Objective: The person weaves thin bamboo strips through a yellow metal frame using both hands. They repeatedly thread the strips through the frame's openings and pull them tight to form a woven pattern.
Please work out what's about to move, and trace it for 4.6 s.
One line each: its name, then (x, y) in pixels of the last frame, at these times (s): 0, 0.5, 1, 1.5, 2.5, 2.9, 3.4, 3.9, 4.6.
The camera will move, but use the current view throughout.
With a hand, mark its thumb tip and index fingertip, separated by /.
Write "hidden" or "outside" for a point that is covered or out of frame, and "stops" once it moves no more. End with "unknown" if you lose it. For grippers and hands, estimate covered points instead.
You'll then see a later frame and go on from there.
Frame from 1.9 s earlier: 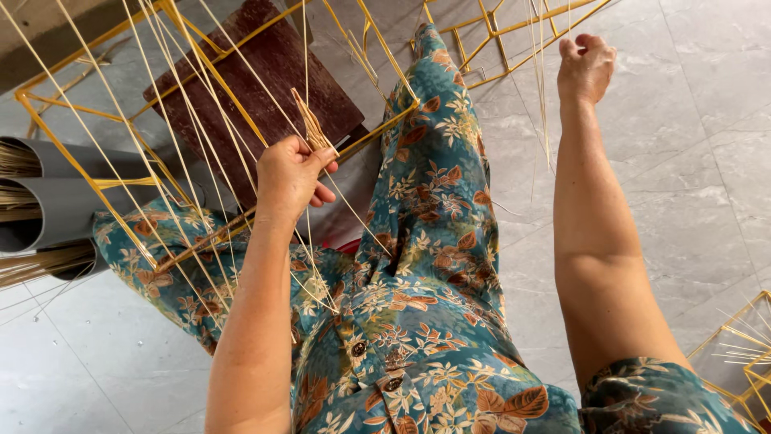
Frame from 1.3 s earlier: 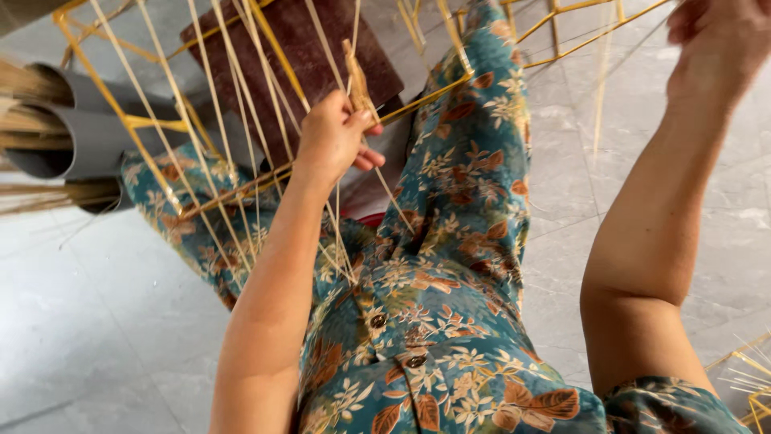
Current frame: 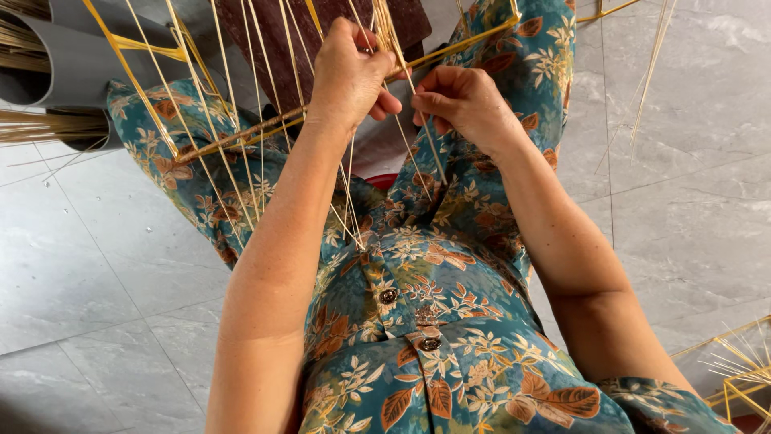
yellow metal frame with bamboo ribs: (311, 24) (312, 24) (308, 14) (306, 7) outside outside outside outside outside
thin bamboo strip: (417, 102) (414, 112) (404, 96) (404, 89) (412, 95) (408, 89) (408, 86) (406, 86) (401, 90)
short tan binding strip: (384, 30) (380, 27) (378, 24) (378, 19) (409, 58) (414, 23) (415, 28) stops
left hand: (385, 52)/(371, 39) (383, 53)/(376, 42) (386, 54)/(397, 48) (389, 53)/(401, 57) (412, 64)/(403, 50) (404, 54)/(404, 56) (406, 60)/(394, 43) (401, 58)/(382, 16) (412, 49)/(406, 59)
right hand: (414, 96)/(416, 103) (413, 124)/(420, 132) (428, 86)/(415, 69) (395, 75)/(385, 31) (435, 38)/(429, 59) (430, 26)/(439, 4) (406, 19)/(429, 26) (404, 18)/(428, 13) (477, 66)/(468, 65)

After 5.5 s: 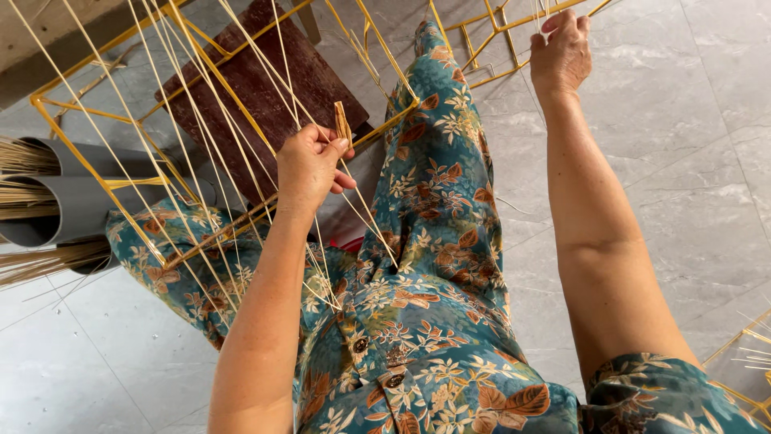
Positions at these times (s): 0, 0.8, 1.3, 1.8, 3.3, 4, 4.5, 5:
yellow metal frame with bamboo ribs: (229, 96) (232, 98) (242, 108) (251, 112) (267, 130) (264, 128) (261, 125) (262, 122)
thin bamboo strip: (337, 157) (341, 159) (346, 165) (348, 163) (360, 184) (356, 179) (355, 177) hidden
thin bamboo strip: (538, 30) (553, 76) (549, 79) hidden (374, 176) (368, 165) (365, 164) (349, 163)
short tan binding strip: (342, 124) (344, 123) (346, 121) (347, 118) (349, 125) (346, 125) (350, 127) (364, 140)
left hand: (344, 139)/(342, 146) (344, 137)/(343, 141) (345, 137)/(347, 137) (344, 134)/(347, 129) (340, 137)/(338, 120) (340, 137)/(339, 122) (343, 135)/(356, 129) (347, 127)/(355, 132)
right hand: (537, 36)/(548, 28) (558, 32)/(557, 24) outside/(584, 5) unknown

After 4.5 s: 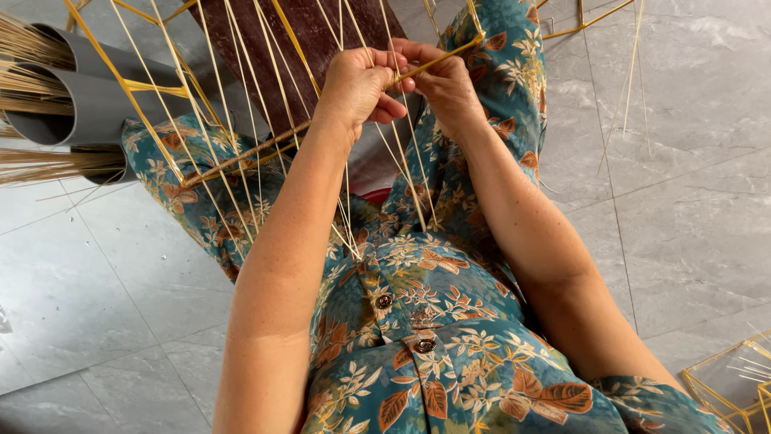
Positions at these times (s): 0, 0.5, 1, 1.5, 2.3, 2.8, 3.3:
yellow metal frame with bamboo ribs: (296, 42) (298, 38) (294, 35) (270, 2) outside outside outside
thin bamboo strip: (405, 106) (389, 102) (390, 100) (377, 109) hidden hidden hidden
short tan binding strip: (395, 60) (409, 78) (405, 59) hidden hidden hidden hidden
left hand: (387, 68)/(402, 64) (394, 59)/(401, 66) (408, 59)/(406, 65) (386, 47)/(390, 54) (337, 111)/(341, 90) (148, 188)/(145, 173) outside
right hand: (402, 68)/(394, 51) (426, 70)/(420, 80) (440, 35)/(443, 31) (404, 66)/(406, 54) (401, 34)/(405, 34) (432, 23)/(441, 28) (423, 31)/(438, 36)

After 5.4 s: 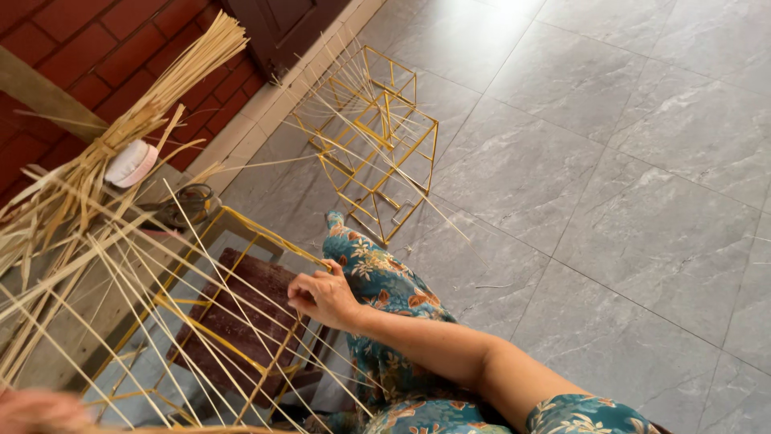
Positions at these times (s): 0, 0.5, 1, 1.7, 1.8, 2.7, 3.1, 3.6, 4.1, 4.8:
yellow metal frame with bamboo ribs: (223, 338) (201, 331) (210, 335) (203, 339) (208, 339) (198, 334) (216, 343) (228, 345) stops
thin bamboo strip: (295, 344) (302, 335) (309, 327) hidden hidden (304, 345) (307, 344) (311, 340) stops
long tan binding strip: (157, 428) (292, 314) (295, 328) (366, 330) (375, 330) (369, 328) (373, 330) (393, 296) (384, 302) (389, 310)
left hand: (20, 372)/(27, 376) (249, 327)/(262, 321) (258, 337)/(267, 330) (304, 325)/(298, 317) (303, 323)/(300, 313) (301, 317)/(282, 315) (305, 317)/(307, 312) stops
right hand: (293, 302)/(295, 297) (301, 299)/(295, 300) (312, 299)/(305, 304) (301, 294)/(301, 307) (300, 304)/(298, 309) (302, 313)/(293, 300) (314, 301)/(306, 295) (341, 262)/(336, 259) (324, 301)/(320, 300) (312, 304)/(310, 300)

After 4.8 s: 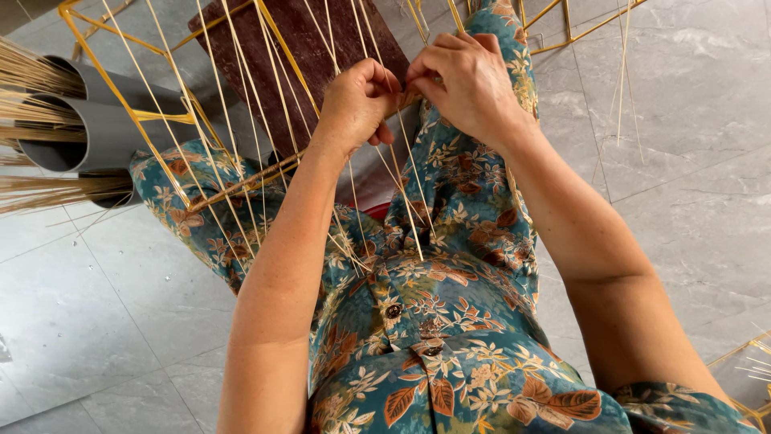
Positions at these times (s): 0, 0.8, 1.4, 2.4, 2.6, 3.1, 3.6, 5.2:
long tan binding strip: (506, 163) (486, 120) (401, 32) (416, 122) (424, 112) (414, 48) (416, 42) (396, 34)
left hand: (393, 96)/(396, 91) (403, 87)/(394, 81) (406, 86)/(396, 82) (397, 75)/(401, 88) (397, 78)/(406, 89) (389, 94)/(396, 80) (406, 83)/(403, 88) (409, 81)/(409, 86)
right hand: (415, 86)/(417, 79) (428, 73)/(429, 69) outside/(487, 1) (423, 135)/(429, 129) (436, 126)/(441, 120) unknown

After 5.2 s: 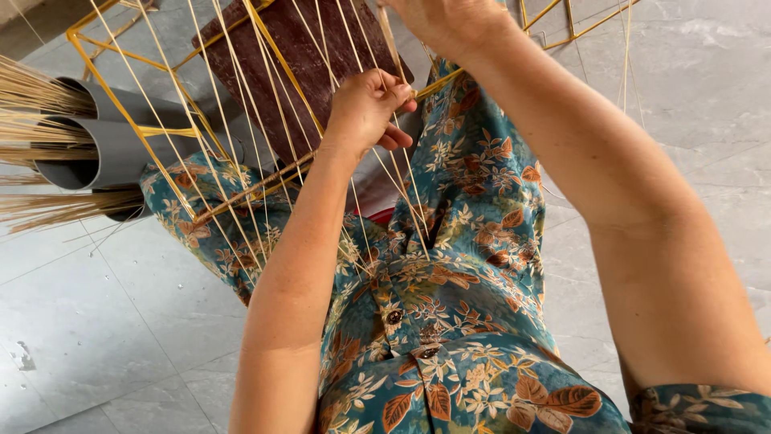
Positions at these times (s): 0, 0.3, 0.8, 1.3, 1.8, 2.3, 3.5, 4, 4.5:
yellow metal frame with bamboo ribs: (283, 66) (281, 68) (279, 62) (268, 50) (268, 51) (269, 50) (270, 59) stops
thin bamboo strip: (385, 133) (386, 136) (381, 137) (378, 133) (377, 134) (377, 134) (379, 137) (383, 148) (383, 148)
thin bamboo strip: hidden hidden hidden outside outside outside hidden hidden (455, 83)
long tan binding strip: (390, 42) (393, 28) (385, 16) (385, 10) (386, 10) (388, 8) (402, 21) (417, 19) (417, 19)
left hand: (405, 87)/(405, 92) (404, 90)/(408, 102) (400, 92)/(401, 101) (398, 91)/(400, 99) (399, 93)/(398, 99) (400, 92)/(400, 100) (401, 94)/(389, 72) (435, 113)/(439, 92) (442, 152)/(459, 151)

